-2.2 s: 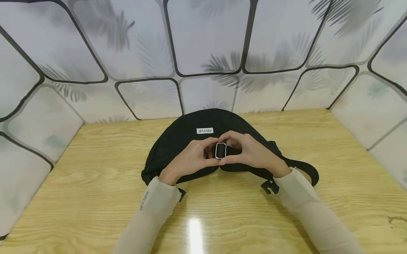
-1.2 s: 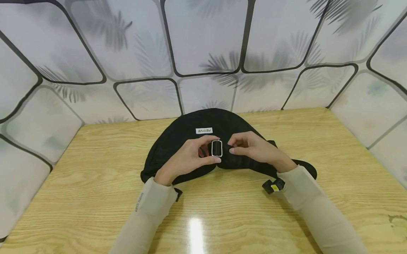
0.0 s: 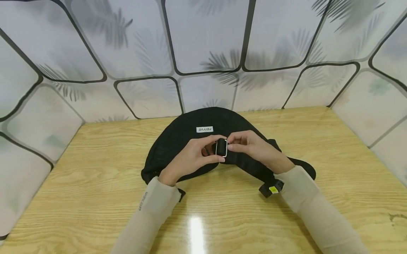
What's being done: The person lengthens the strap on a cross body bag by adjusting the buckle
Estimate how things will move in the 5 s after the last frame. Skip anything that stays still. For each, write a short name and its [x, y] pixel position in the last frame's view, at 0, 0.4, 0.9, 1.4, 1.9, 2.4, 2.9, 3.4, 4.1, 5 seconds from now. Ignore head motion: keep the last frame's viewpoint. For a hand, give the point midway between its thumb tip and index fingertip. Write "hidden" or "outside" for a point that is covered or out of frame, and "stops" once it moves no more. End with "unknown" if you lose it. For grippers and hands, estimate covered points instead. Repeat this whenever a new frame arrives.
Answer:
left hand: [225, 148] [217, 141] [221, 145] [221, 146] [222, 148] [220, 147] [223, 152] [219, 149] [224, 156] [223, 152]

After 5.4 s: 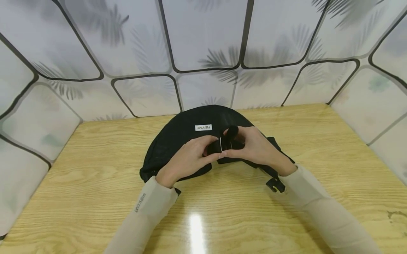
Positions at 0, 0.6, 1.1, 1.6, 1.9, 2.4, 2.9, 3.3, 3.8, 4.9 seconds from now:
left hand: [222, 148] [215, 151] [208, 152] [200, 154] [198, 156] [194, 157] [186, 158] [184, 158] [185, 159] [223, 164]
right hand: [222, 145] [229, 148] [238, 150] [241, 148] [243, 152] [246, 153] [250, 153] [250, 153] [249, 153] [278, 163]

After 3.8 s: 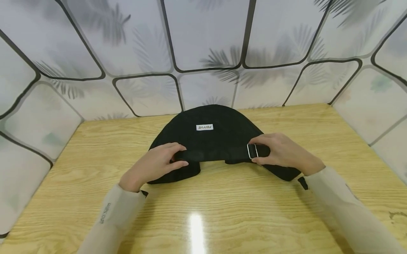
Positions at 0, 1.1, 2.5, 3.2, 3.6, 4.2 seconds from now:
left hand: [186, 158] [224, 164] [179, 185] [167, 190] [160, 186] [138, 168]
right hand: [250, 153] [279, 163] [295, 165] [297, 165] [299, 167] [308, 168]

